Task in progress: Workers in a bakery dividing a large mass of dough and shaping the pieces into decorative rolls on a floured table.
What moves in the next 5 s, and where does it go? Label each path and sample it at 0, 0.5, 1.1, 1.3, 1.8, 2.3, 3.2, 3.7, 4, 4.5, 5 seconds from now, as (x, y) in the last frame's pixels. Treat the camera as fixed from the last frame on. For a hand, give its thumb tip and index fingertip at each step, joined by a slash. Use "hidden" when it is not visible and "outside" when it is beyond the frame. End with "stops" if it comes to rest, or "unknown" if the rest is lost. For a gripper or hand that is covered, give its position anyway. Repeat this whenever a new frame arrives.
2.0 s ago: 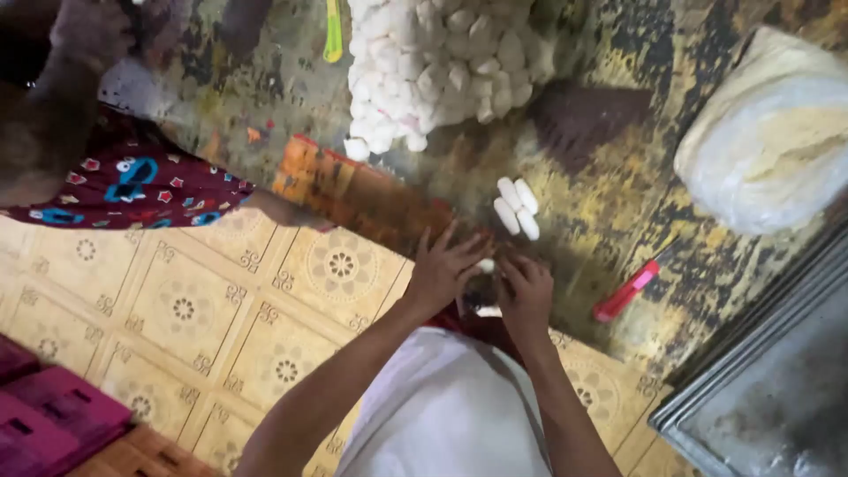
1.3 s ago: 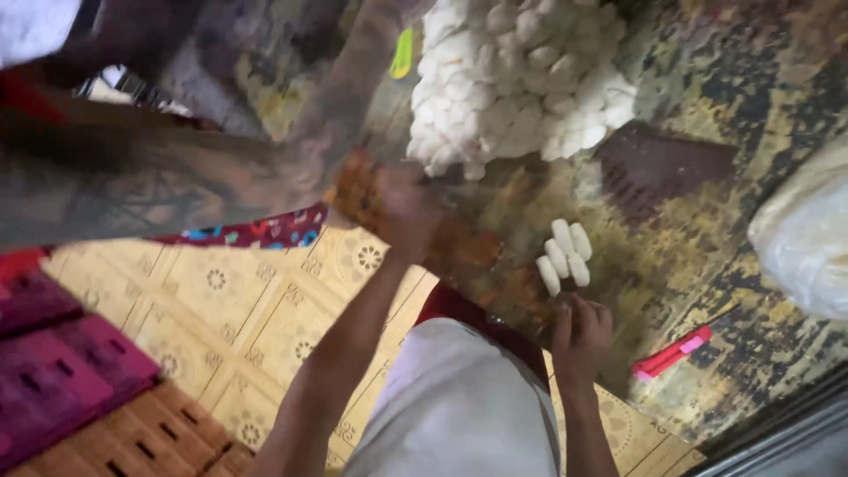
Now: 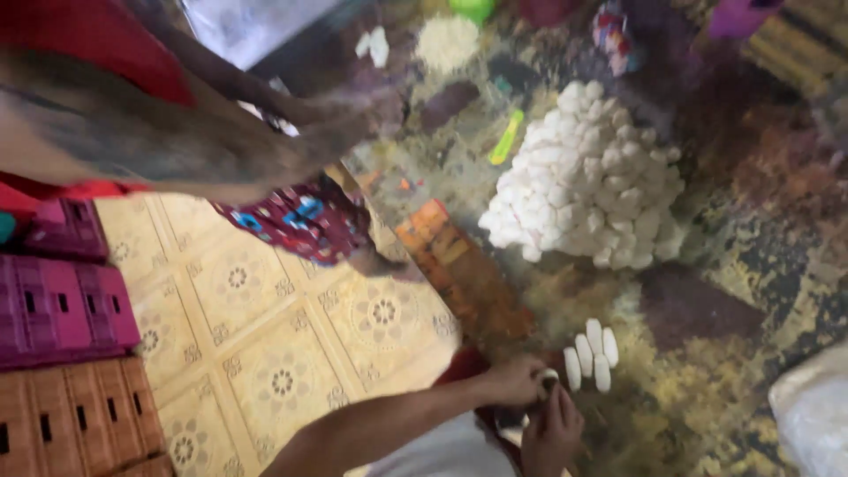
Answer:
red box cutter: outside outside outside outside outside outside outside (663, 467) (649, 456) (628, 439) (601, 399)
small white dough roll: (547, 379) (547, 379) (544, 378) (543, 377) (542, 395) (547, 387) (577, 369) hidden hidden hidden hidden
left hand: (544, 377)/(544, 389) (541, 382)/(543, 377) (525, 382)/(541, 372) (537, 378)/(547, 362) (534, 384)/(548, 371) (540, 392)/(552, 374) (569, 377)/(579, 367) (564, 396)/(596, 365) (603, 372)/(622, 341) (587, 356)/(611, 339) (601, 369)/(624, 348)
right hand: (544, 415)/(554, 384) (540, 395)/(554, 373) (538, 395)/(549, 375) (547, 389)/(554, 375) (552, 408)/(554, 386) (554, 407)/(555, 381) (593, 401)/(602, 398) (599, 396)/(610, 386) unknown

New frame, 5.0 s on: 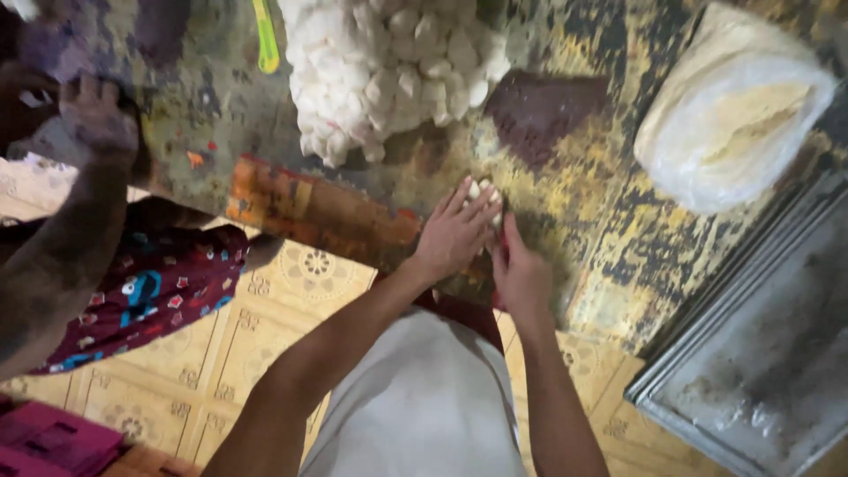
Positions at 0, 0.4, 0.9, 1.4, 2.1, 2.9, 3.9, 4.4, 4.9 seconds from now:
red box cutter: (500, 272) (497, 287) (493, 281) (490, 288) (478, 297) (468, 276) hidden hidden (580, 276)
cluster of oblong dough rolls: (486, 207) (483, 211) (482, 204) (485, 208) (485, 229) (488, 212) (476, 231) (477, 233) (480, 249)
left hand: (494, 234)/(502, 203) (493, 239)/(499, 214) (488, 231)/(495, 207) (484, 226)/(492, 203) (473, 227)/(479, 205) (466, 227)/(477, 202) (454, 234)/(456, 196) (484, 207)/(471, 188) (484, 232)/(497, 235)
right hand: (491, 252)/(502, 218) (483, 289)/(489, 251) (482, 272)/(492, 230) (477, 262)/(488, 216) (468, 270)/(481, 232) (465, 256)/(473, 222) unknown

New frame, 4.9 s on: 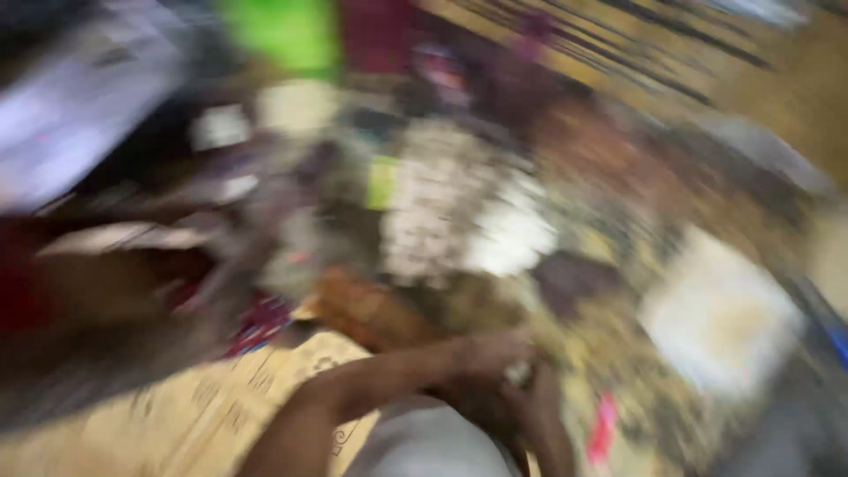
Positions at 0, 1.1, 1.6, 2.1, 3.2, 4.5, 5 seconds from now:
red box cutter: (603, 427) (603, 427) (603, 427) (603, 427) (643, 399) hidden hidden
cluster of oblong dough rolls: (519, 374) (788, 328) (774, 334) (837, 361) hidden hidden hidden
small white dough roll: hidden hidden hidden hidden hidden (490, 341) (530, 357)
left hand: (525, 359)/(535, 364) (784, 306)/(767, 299) (767, 358)/(785, 331) outside/(820, 315) (480, 205)/(467, 183) (494, 343)/(488, 348) (540, 378)/(531, 378)
right hand: (503, 384)/(525, 361) (741, 381)/(758, 355) (769, 386)/(778, 360) (824, 402)/outside (649, 390)/(657, 380) (538, 332)/(539, 332) (529, 385)/(531, 360)

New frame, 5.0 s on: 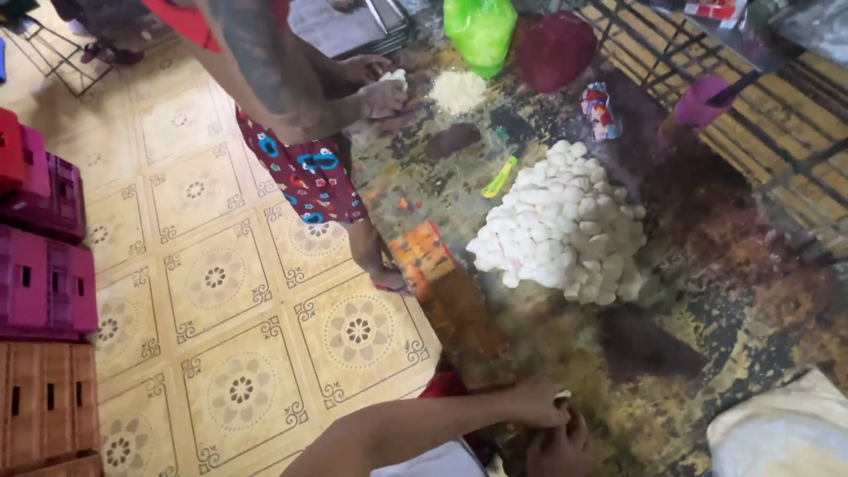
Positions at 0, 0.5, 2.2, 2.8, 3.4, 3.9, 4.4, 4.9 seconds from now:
small white dough roll: (562, 397) (551, 407) (552, 410) (567, 368) (558, 354) stops
small white dough roll: hidden hidden hidden hidden (493, 358) (537, 392) (546, 400) (540, 399)
left hand: (567, 412)/(557, 410) (552, 412)/(559, 398) (547, 403)/(558, 393) (505, 268)/(507, 258) (494, 351)/(511, 334) (537, 382)/(541, 372) (538, 399)/(537, 400) (537, 411)/(538, 408)
right hand: (546, 426)/(561, 403) (558, 410)/(565, 401) (555, 430)/(561, 424) (567, 378)/(575, 374) (623, 345)/(634, 343) (588, 397)/(596, 396) (532, 418)/(539, 403) (541, 415)/(546, 398)

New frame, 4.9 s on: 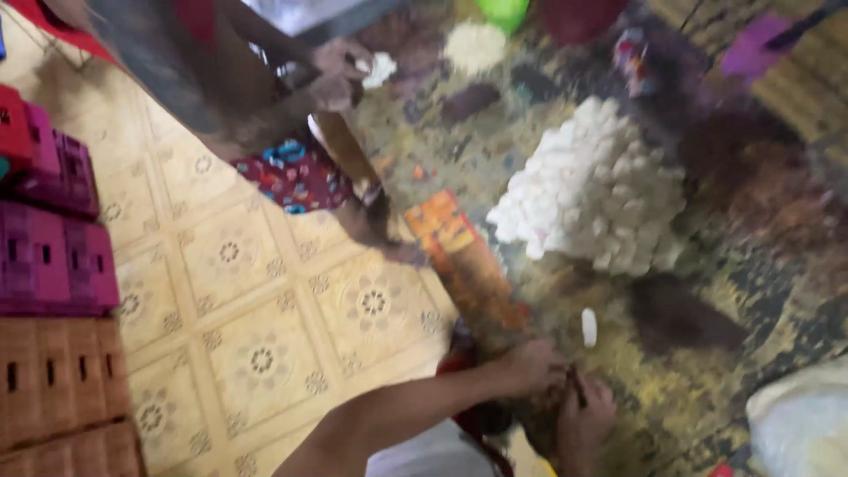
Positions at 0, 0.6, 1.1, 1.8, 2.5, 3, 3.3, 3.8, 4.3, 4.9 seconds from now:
small white dough roll: (567, 371) (564, 374) (562, 377) (547, 381) (598, 345) stops
small white dough roll: hidden hidden hidden hidden hidden (539, 342) (570, 376) (560, 380) (560, 387) (551, 394)
left hand: (567, 385)/(568, 381) (552, 380)/(569, 367) (565, 381)/(568, 365) (553, 377)/(559, 358) (557, 251)/(546, 248) (556, 338)/(558, 328) (578, 375)/(582, 369) (566, 368)/(566, 372) (545, 388)/(568, 368) (556, 389)/(573, 371)
right hand: (571, 389)/(576, 371) (566, 390)/(574, 374) (568, 393)/(577, 384) (564, 391)/(569, 389) (696, 348)/(712, 346) (674, 340)/(675, 343) (601, 392)/(602, 378) (580, 399)/(573, 384) (564, 381)/(570, 378) (567, 400)/(572, 386)

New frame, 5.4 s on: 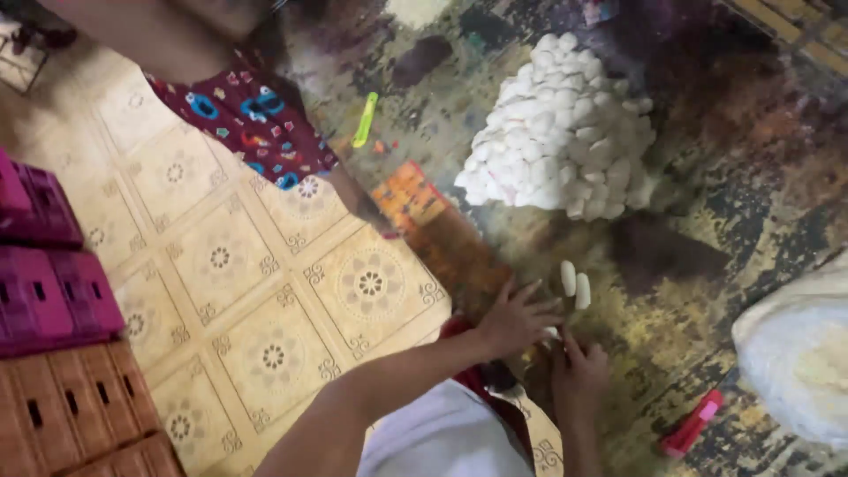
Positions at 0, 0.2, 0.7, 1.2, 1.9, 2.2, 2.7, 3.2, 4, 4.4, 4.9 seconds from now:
small white dough roll: (551, 333) (541, 340) (540, 341) (549, 307) (553, 291) stops
small white dough roll: hidden hidden hidden hidden (502, 263) (496, 272) (551, 326) (548, 330) (541, 338) (538, 341) (542, 333)
left hand: (546, 334)/(556, 323) (542, 338)/(546, 327) (546, 337)/(558, 325) (509, 315)/(520, 292) (494, 272)/(497, 259) (491, 285)/(494, 264) (542, 326)/(547, 315) (542, 324)/(546, 324) (529, 337)/(546, 323) stops
right hand: (559, 346)/(562, 325) (551, 350)/(557, 337) (555, 351)/(561, 343) (557, 315)/(560, 319) (702, 279)/(710, 278) (714, 263)/(726, 242) (614, 333)/(615, 331) (531, 350)/(545, 333) (547, 341)/(552, 318) (545, 350)/(551, 345) (549, 348)/(550, 331)

